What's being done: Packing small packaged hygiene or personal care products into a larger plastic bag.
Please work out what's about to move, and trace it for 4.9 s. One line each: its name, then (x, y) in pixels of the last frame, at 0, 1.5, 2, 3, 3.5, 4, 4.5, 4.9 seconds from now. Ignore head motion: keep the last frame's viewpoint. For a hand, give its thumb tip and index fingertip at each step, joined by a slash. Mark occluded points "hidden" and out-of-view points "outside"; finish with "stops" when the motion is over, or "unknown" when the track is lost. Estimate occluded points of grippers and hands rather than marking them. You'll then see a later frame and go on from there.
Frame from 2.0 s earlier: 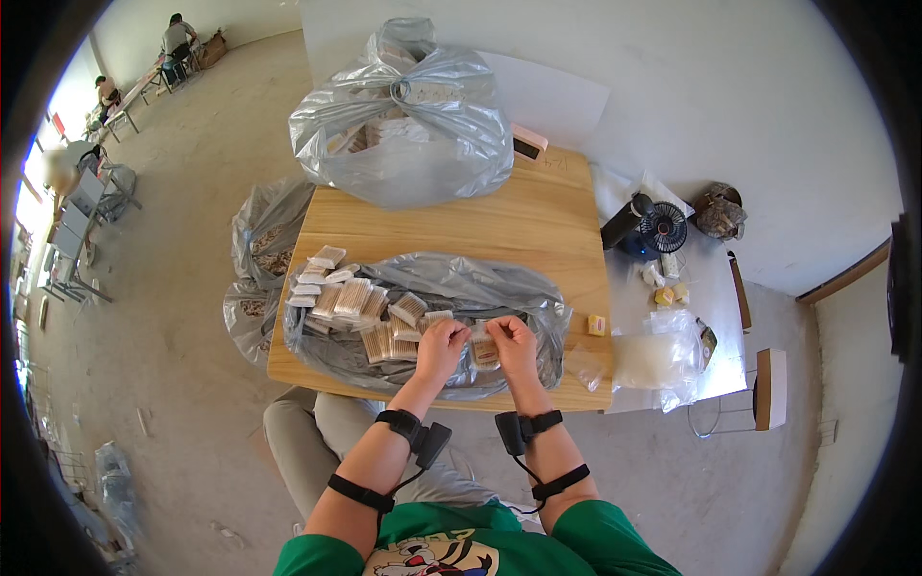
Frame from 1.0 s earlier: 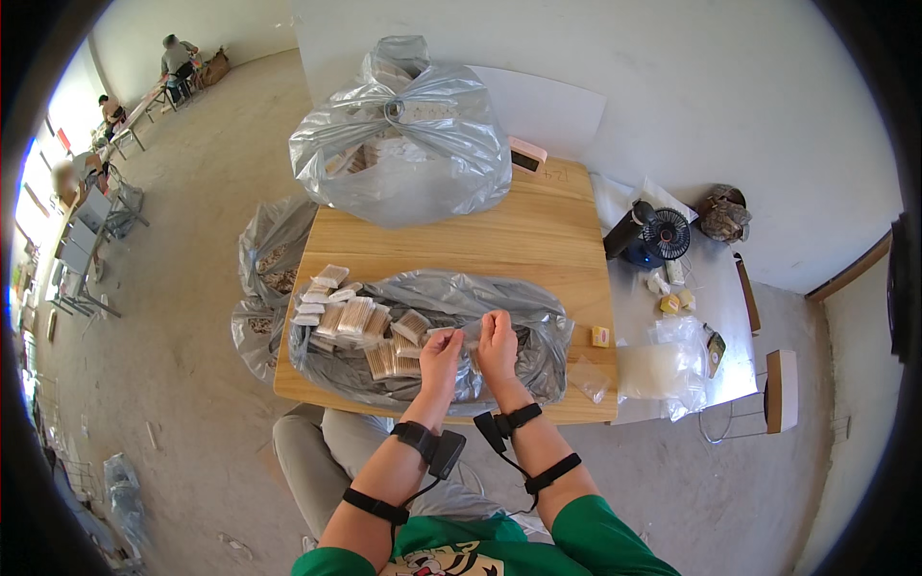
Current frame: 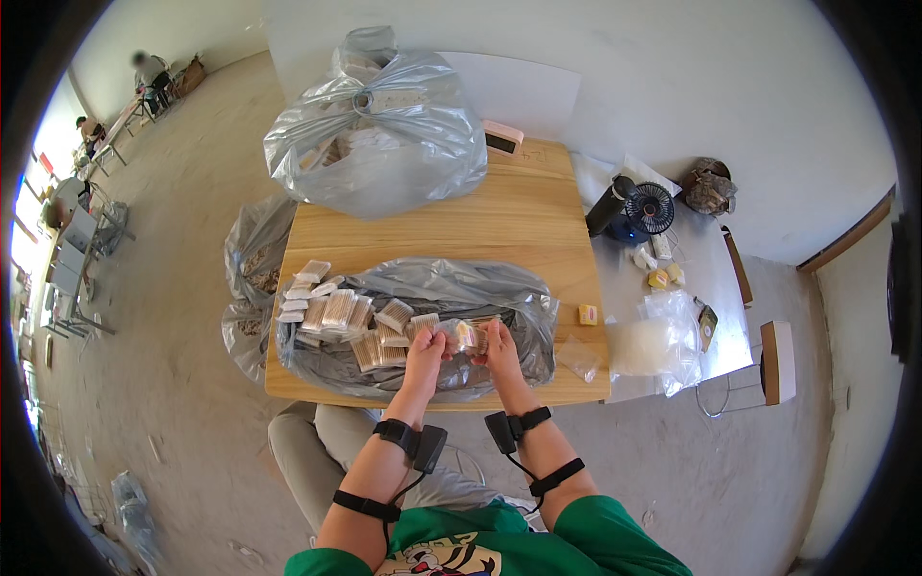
clear plastic cotton swab packet: (461, 337) (439, 352) (460, 365) (576, 355) stops
clear plastic cotton swab packet: (425, 324) (425, 324) (425, 324) (425, 324) (432, 328) (466, 336) (461, 364) (474, 364)
small yellow paper label: (471, 338) (572, 322) (588, 314) stops
left hand: (440, 330)/(444, 336) (427, 338)/(419, 343) (447, 354)/(440, 356) (413, 339)/(408, 336) (438, 350)/(436, 324) (464, 334)/(461, 341) (467, 359)/(464, 370) (479, 367)/(474, 370)
right hand: (495, 321)/(483, 327) (577, 325)/(578, 323) (594, 311)/(607, 305) (583, 365)/(601, 351) (557, 360)/(568, 335) (498, 353)/(505, 336) (496, 353)/(499, 335) (481, 375)/(483, 354)

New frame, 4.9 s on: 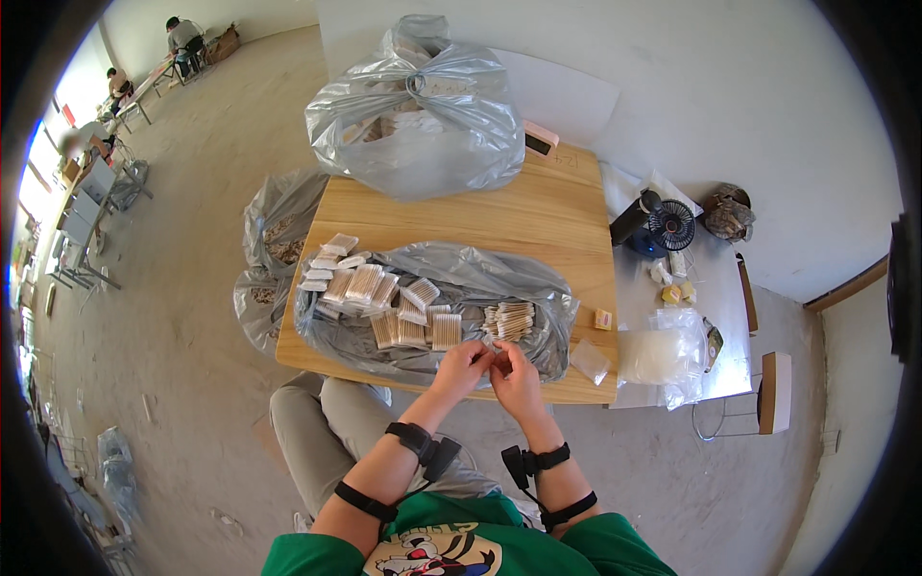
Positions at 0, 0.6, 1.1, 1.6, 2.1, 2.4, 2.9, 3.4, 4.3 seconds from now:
clear plastic cotton swab packet: (488, 353) (491, 348) (490, 338) (499, 330) (492, 341) (490, 340) (493, 340) (487, 340) (469, 335)
left hand: (493, 356)/(487, 359) (492, 355)/(486, 356) (489, 352)/(481, 354) (480, 330)/(463, 323) (487, 338)/(479, 329) (485, 334)/(478, 329) (481, 319)/(478, 322) (462, 317)/(459, 327) (445, 315)/(436, 329)
right hand: (495, 365)/(499, 343) (495, 359)/(503, 342) (505, 346)/(515, 329) (510, 344)/(514, 337) (494, 332)/(493, 327) (497, 323)/(496, 324) (519, 308)/(513, 312) (501, 337)/(498, 336) (509, 317)/(508, 330)

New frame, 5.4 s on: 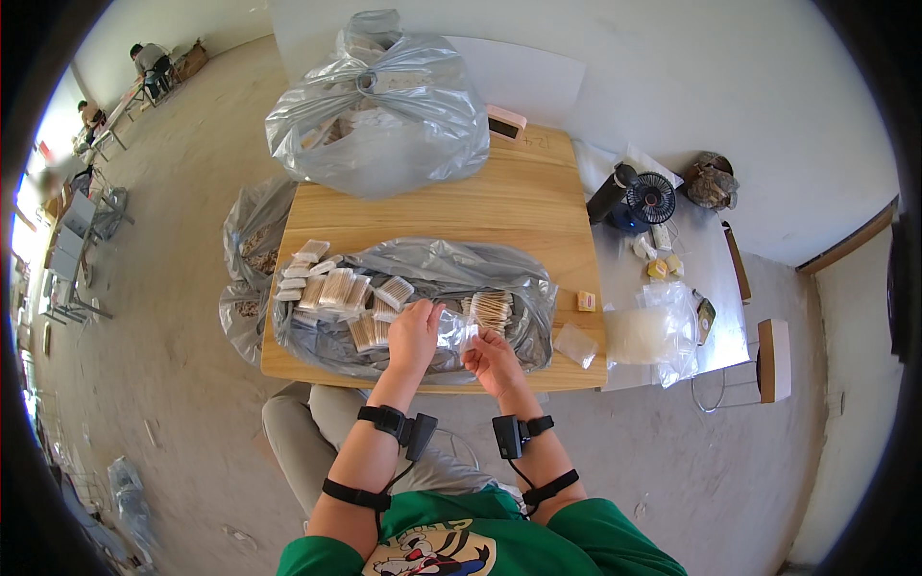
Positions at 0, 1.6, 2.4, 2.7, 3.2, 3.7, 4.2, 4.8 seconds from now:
clear plastic cotton swab packet: (454, 331) (487, 355) (548, 343) (565, 339) (574, 344) stops
clear plastic cotton swab packet: (414, 316) (414, 316) (426, 329) (429, 324) (446, 328) (456, 340) (463, 339) (473, 323)
small yellow paper label: (468, 338) (585, 302) stops
left hand: (441, 306)/(427, 317) (470, 334)/(461, 347) (421, 341)/(424, 315) (437, 342)/(430, 306) (455, 328)/(454, 328) (453, 342)/(459, 348) (465, 345)/(459, 351) (461, 341)/(450, 338)
right hand: (481, 332)/(473, 336) (502, 361)/(513, 339) (552, 348)/(568, 325) (568, 344)/(581, 326) (459, 351)/(462, 326) (477, 358)/(471, 347) (476, 352)/(475, 335) (492, 333)/(494, 324)

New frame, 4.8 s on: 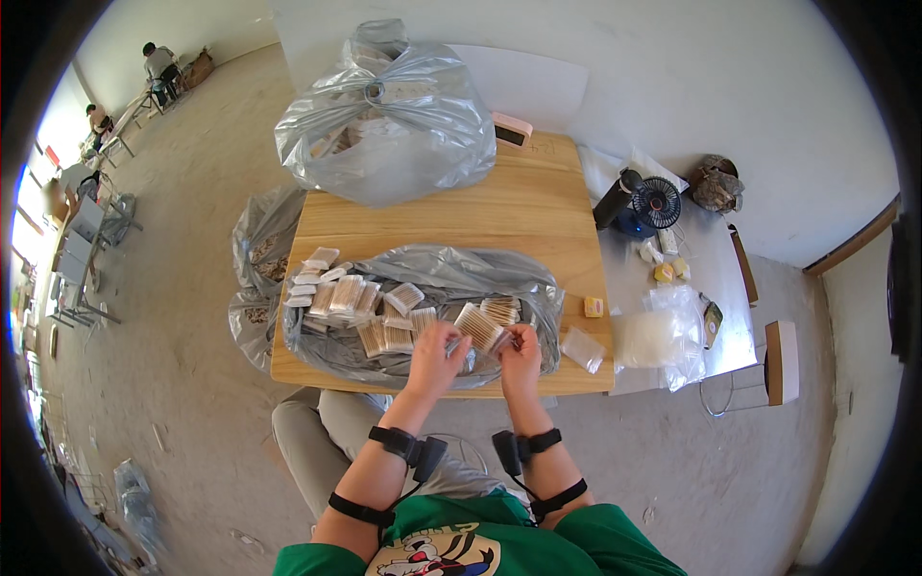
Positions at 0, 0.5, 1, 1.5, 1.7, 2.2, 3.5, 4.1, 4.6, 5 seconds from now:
clear plastic cotton swab packet: (481, 328) (467, 341) (466, 324) (467, 339) (466, 338) (460, 336) (407, 317) (402, 325) (418, 322) (436, 325)
small yellow paper label: hidden hidden hidden hidden hidden hidden (437, 313) (440, 306) (528, 307) (590, 306)
left hand: (469, 346)/(459, 343) (466, 340)/(458, 333) (452, 320)/(446, 322) (454, 322)/(445, 331) (450, 321)/(441, 331) (444, 319)/(437, 329) (397, 299)/(389, 312) (390, 306)/(384, 317) (391, 305)/(389, 318) (409, 311)/(410, 318)
right hand: (500, 338)/(502, 329) (481, 331)/(479, 324) (490, 315)/(484, 318) (485, 323)/(480, 331) (484, 321)/(481, 330) (484, 320)/(477, 329) (458, 313)/(457, 308) (444, 312)/(443, 306) (531, 307)/(526, 299) (595, 303)/(603, 294)

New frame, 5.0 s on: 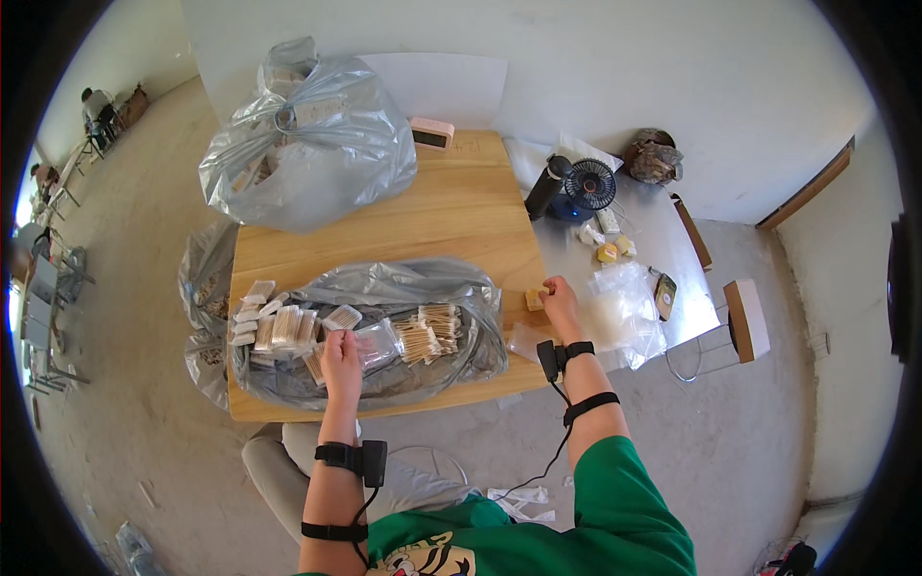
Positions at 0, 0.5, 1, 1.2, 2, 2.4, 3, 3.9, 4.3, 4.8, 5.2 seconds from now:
clear plastic cotton swab packet: (376, 344) (443, 352) (531, 341) (518, 336) (528, 344) stops
clear plastic cotton swab packet: (341, 318) (341, 318) (341, 318) (341, 318) (363, 316) (434, 342) (415, 348) (416, 341) (419, 353) (414, 342) (410, 367)
left hand: (350, 332)/(353, 340) (418, 338)/(422, 343) (352, 334)/(349, 335) (339, 341)/(333, 335) (357, 320)/(349, 319) (414, 347)/(411, 356) (419, 353)/(414, 364) (422, 360)/(412, 364) (419, 368)/(410, 368) (404, 346)/(396, 345) (407, 352)/(402, 348)
right hand: (540, 294)/(548, 284) (482, 340)/(491, 323) (547, 346)/(561, 336) (525, 343)/(536, 321) (538, 339)/(554, 324) (444, 336)/(445, 319) (425, 358)/(421, 339) (426, 363)/(428, 343) (433, 350)/(428, 340) (446, 343)/(443, 334) (422, 340)/(422, 342)

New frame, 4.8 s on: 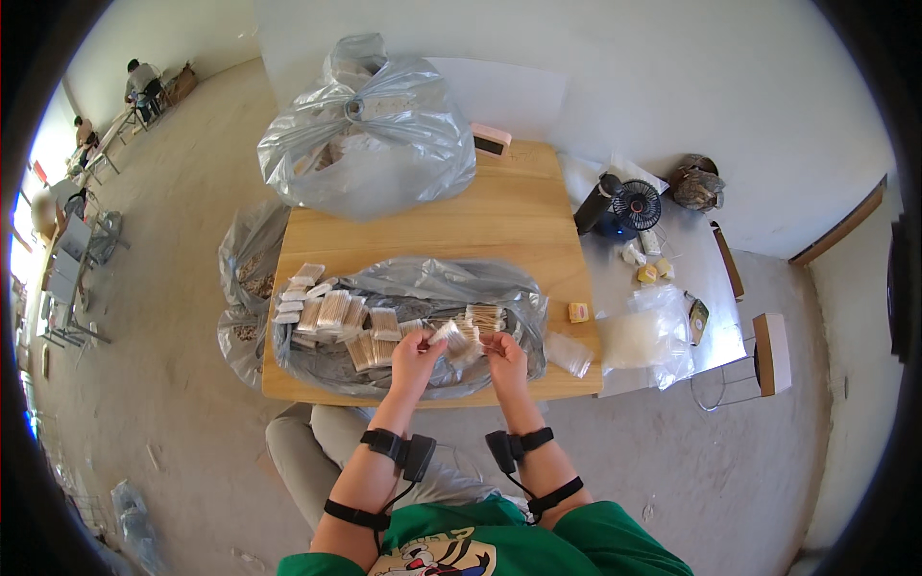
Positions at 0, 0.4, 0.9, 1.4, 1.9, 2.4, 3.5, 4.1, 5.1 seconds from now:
clear plastic cotton swab packet: (457, 340) (450, 362) (448, 359) (447, 354) (445, 337) (445, 344) (439, 345) (429, 348) (422, 363)
small yellow paper label: hidden hidden hidden hidden hidden hidden (464, 351) (577, 310) (583, 312)
left hand: (446, 343)/(438, 341) (448, 348)/(444, 344) (439, 339)/(434, 344) (435, 332)/(434, 333) (430, 329)/(426, 334) (428, 333)/(426, 351) (422, 328)/(412, 336) (416, 336)/(404, 347) (408, 338)/(401, 343)
right hand: (486, 344)/(484, 335) (464, 338)/(463, 341) (457, 337)/(459, 339) (456, 332)/(456, 333) (468, 326)/(462, 325) (469, 321)/(460, 329) (468, 349)/(466, 342) (587, 310)/(582, 305) (509, 158)/(518, 152)

